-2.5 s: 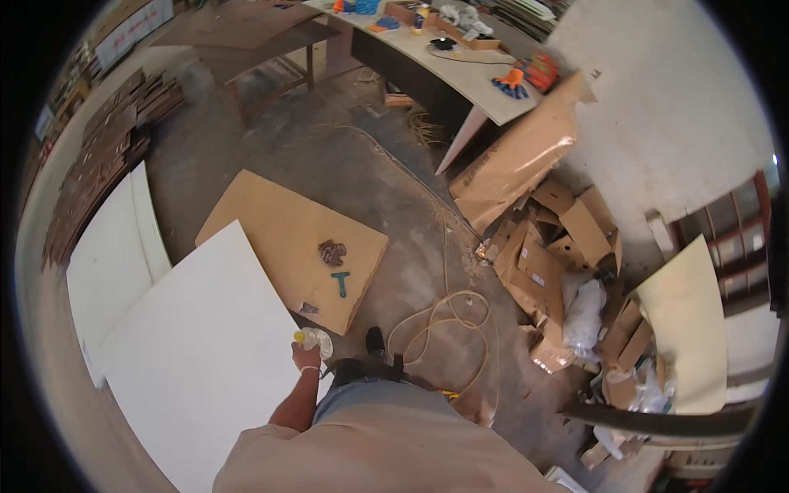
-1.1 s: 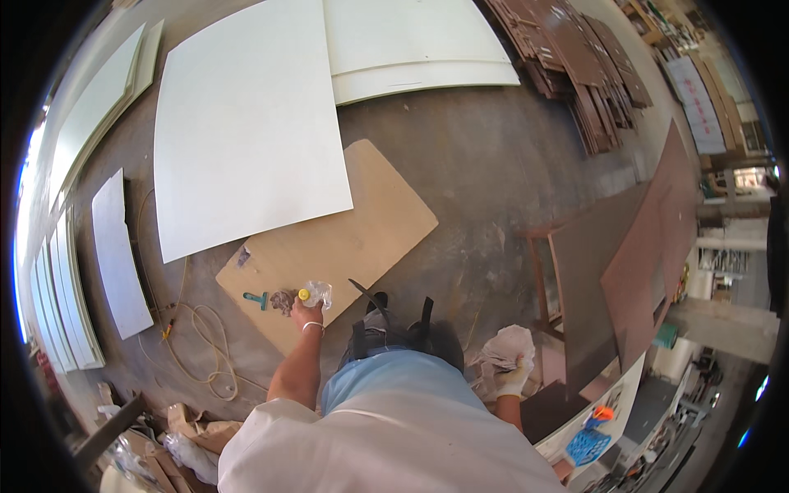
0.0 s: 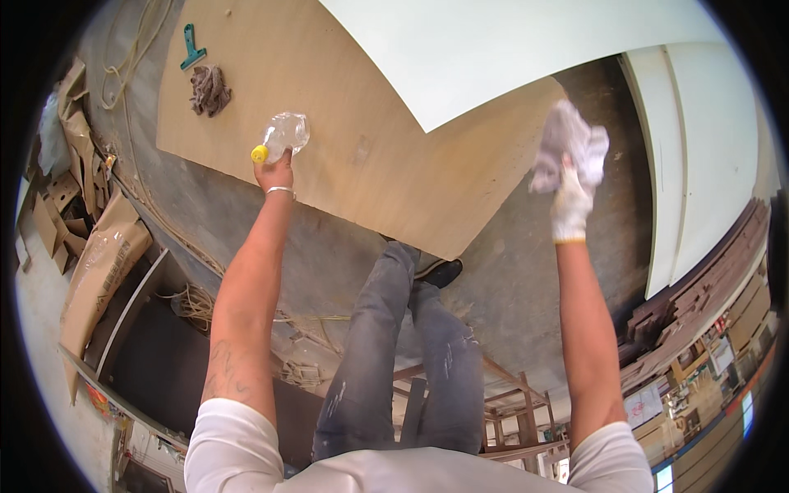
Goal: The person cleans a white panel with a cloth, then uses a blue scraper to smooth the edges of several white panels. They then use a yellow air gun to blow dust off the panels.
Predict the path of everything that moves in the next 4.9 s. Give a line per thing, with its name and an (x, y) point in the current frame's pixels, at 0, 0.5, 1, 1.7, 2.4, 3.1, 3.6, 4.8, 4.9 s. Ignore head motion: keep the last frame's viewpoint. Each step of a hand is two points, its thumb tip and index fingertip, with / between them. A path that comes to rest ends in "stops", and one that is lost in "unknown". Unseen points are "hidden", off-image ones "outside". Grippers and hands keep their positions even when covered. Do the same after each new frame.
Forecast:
white cloth: (570, 145) (438, 130) (645, 38) (674, 23) hidden (629, 34) (613, 44) (262, 176) (278, 168)
left hand: (292, 145)/(273, 142) (314, 198)/(294, 196) (444, 300)/(429, 295) outside outside outside (534, 238)/(526, 210) (467, 350)/(458, 341) (470, 353)/(461, 345)
right hand: (569, 155)/(572, 144) (444, 150)/(428, 131) (638, 47)/(640, 28) (665, 27)/(667, 16) unknown

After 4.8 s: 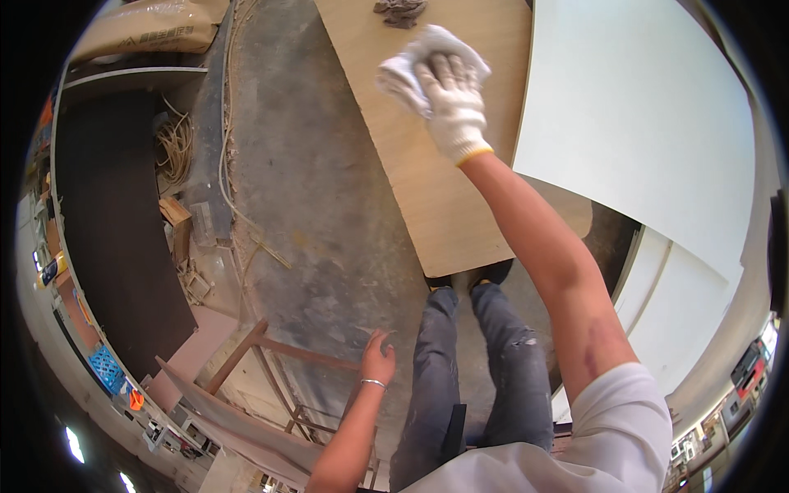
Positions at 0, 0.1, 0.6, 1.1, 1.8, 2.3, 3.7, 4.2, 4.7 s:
white cloth: (428, 69) (415, 81) (435, 72) stops
large white panel: (641, 111) (641, 111) (641, 111) (641, 111) (612, 112) (640, 144) hidden hidden hidden
left hand: (391, 346)/(387, 334) (392, 351)/(387, 339) (366, 325)/(360, 310) (426, 200)/(419, 191) (505, 128)/(485, 148) (496, 224)/(485, 242) unknown
right hand: (426, 92)/(420, 63) (416, 105)/(405, 80) (506, 290)/(512, 294) (536, 331)/(536, 328) (606, 201)/(601, 196) (614, 277)/(611, 273) unknown

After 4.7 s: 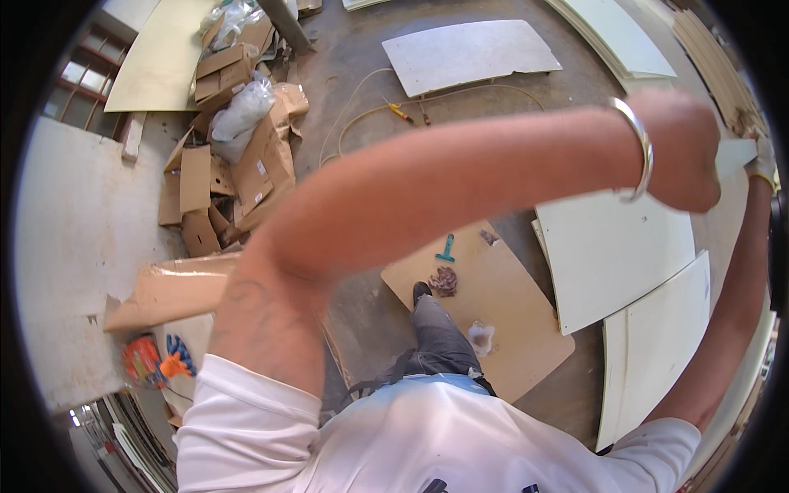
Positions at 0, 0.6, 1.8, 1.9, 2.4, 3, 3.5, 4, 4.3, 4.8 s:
large white panel: (732, 155) (646, 140) (620, 61) (625, 58) (533, 37) (477, 63) (454, 64) (448, 66) (442, 72) (434, 64)
left hand: (696, 185)/(677, 162) (684, 114)/(699, 96) outside outside outside (384, 46)/(376, 47) (381, 56)/(371, 59) (368, 44)/(359, 48) (357, 45)/(354, 52) (357, 34)/(353, 43)

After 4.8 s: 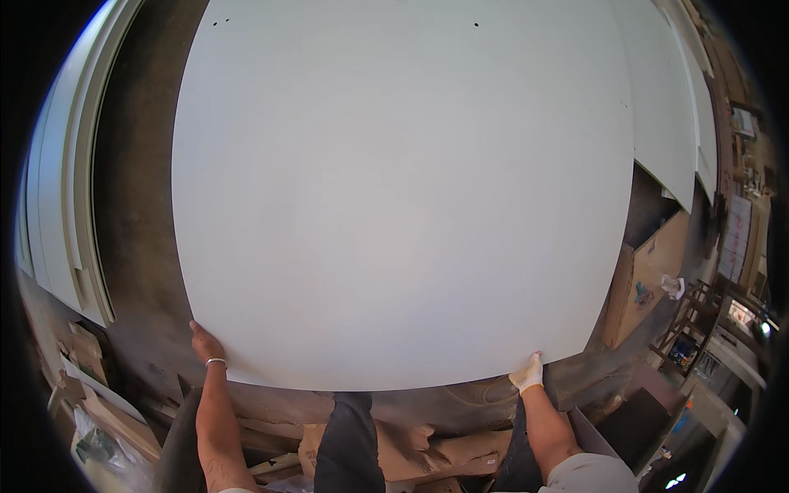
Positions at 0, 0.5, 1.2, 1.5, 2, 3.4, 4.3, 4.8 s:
large white panel: (401, 173) (355, 163) (349, 171) (355, 173) (368, 129) (425, 112) (425, 112) (453, 128)
left hand: (190, 321)/(205, 323) (145, 313)/(159, 314) (167, 338)/(181, 341) (158, 323)/(156, 328) (304, 404)/(311, 382) (528, 363)/(519, 359) (566, 325)/(551, 334) (549, 302)/(539, 292)
right hand: (540, 348)/(524, 341) (490, 362)/(472, 355) (512, 355)/(493, 349) (483, 362)/(469, 356) (467, 351)/(454, 354) (577, 347)/(571, 338) (592, 168)/(576, 167) unknown

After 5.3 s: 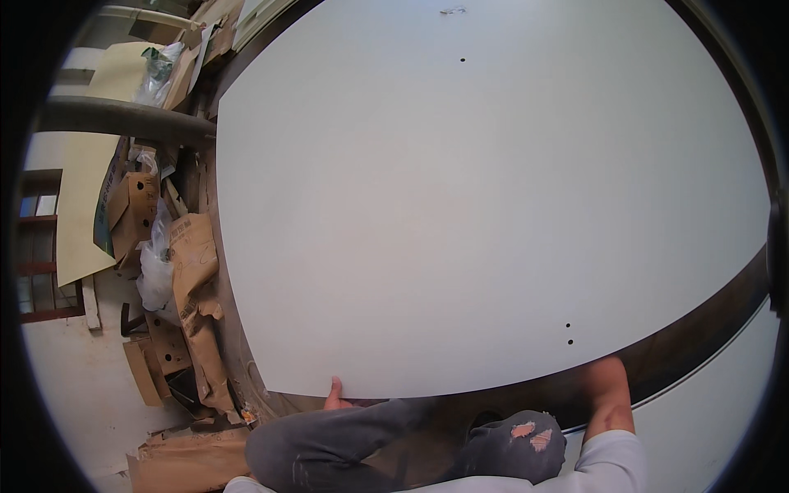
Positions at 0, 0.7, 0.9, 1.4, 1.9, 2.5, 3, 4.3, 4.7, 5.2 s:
large white panel: (475, 191) (466, 204) (456, 211) (446, 193) (447, 138) (462, 92) (446, 87) (521, 49) (559, 49) (559, 49)
left hand: (334, 376)/(363, 374) (323, 377)/(350, 375) (322, 384)/(349, 382) (306, 372)/(333, 371) (295, 312)/(315, 314) (316, 294)/(332, 295) (329, 294)/(342, 293) (422, 188)/(405, 161) unknown

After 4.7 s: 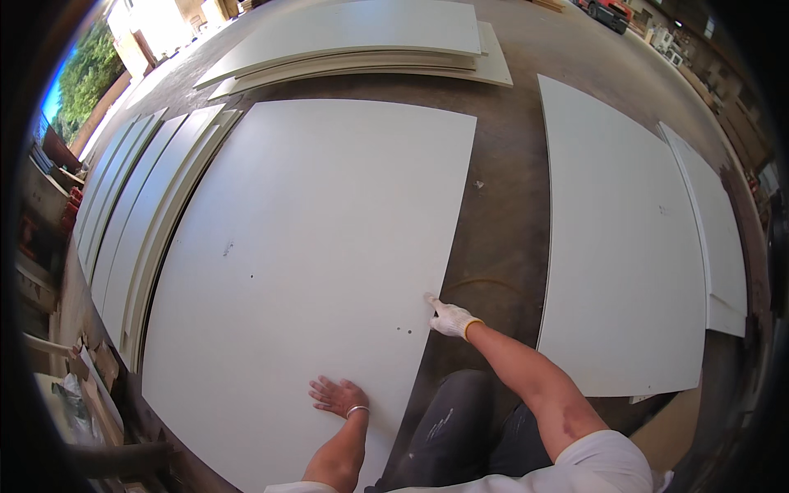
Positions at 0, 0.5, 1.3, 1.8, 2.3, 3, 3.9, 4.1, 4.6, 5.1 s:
right hand: (436, 319)/(434, 292) (706, 359)/(724, 307) (701, 402)/(715, 370) (705, 381)/(719, 358) (688, 318)/(705, 293) (599, 351)/(599, 331) (530, 378)/(533, 369) (497, 418)/(498, 411) (492, 441)/(494, 430) (548, 406)/(549, 398)

